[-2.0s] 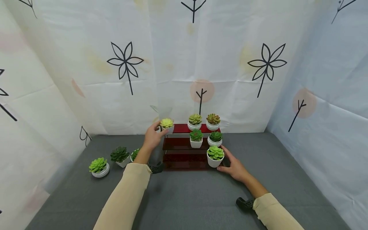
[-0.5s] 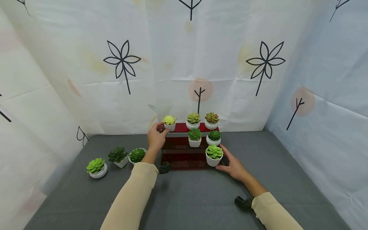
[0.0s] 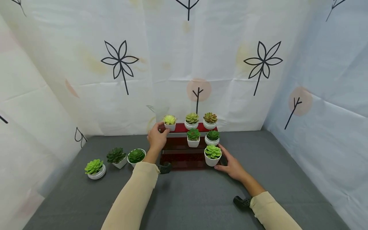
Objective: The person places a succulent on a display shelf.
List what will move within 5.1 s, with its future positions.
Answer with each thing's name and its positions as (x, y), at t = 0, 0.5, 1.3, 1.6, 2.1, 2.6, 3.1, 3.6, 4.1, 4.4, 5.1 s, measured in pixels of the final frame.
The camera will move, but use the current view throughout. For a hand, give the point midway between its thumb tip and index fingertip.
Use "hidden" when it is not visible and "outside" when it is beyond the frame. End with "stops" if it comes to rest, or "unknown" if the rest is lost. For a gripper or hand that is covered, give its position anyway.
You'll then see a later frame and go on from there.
left hand: (166, 126) (165, 126) (156, 136) (152, 141) (144, 151) (138, 156) (133, 158) (130, 161) (131, 161) (132, 158) (137, 153)

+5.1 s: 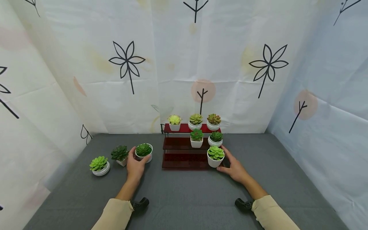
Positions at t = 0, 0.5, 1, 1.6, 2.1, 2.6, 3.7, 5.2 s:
dark green succulent in round white pot: (144, 153) (146, 151) (146, 149) (152, 145) (155, 142) (162, 140) (174, 140) (175, 139)
left hand: (140, 152) (143, 150) (144, 147) (150, 143) (153, 140) (161, 139) (172, 137) (172, 136)

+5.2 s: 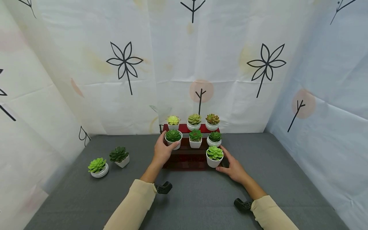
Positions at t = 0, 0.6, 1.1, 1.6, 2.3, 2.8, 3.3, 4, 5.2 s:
left hand: (171, 136) (169, 138) (162, 145) (157, 148) (147, 160) (134, 164) (121, 164) (105, 161) (94, 166)

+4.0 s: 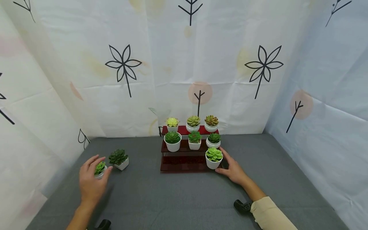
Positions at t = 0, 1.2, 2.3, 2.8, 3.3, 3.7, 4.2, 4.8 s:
bright green succulent in low ribbed white pot: (98, 170) (97, 170) (97, 171) (98, 169) (99, 167) (103, 165) (114, 166) (130, 166)
left hand: (105, 163) (93, 169) (94, 172) (94, 171) (96, 168) (102, 166) (111, 167) (128, 168)

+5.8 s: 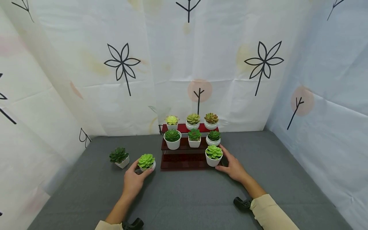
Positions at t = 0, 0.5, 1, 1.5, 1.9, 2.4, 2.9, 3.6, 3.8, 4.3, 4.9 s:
bright green succulent in low ribbed white pot: (147, 163) (154, 162) (158, 161) (163, 160) (167, 159) (172, 159) (178, 159) (184, 159) (186, 158) (190, 157) (192, 157)
left hand: (145, 164) (153, 162) (157, 162) (161, 162) (165, 161) (170, 162) (176, 161) (183, 160) (185, 160) (188, 159) (191, 158)

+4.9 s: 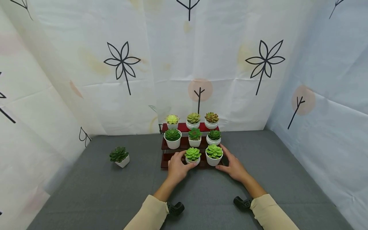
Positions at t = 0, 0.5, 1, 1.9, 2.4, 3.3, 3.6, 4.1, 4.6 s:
left hand: (192, 157) (192, 157) (192, 158) (171, 157) (159, 161) (138, 164) (133, 161) (126, 158) (119, 157)

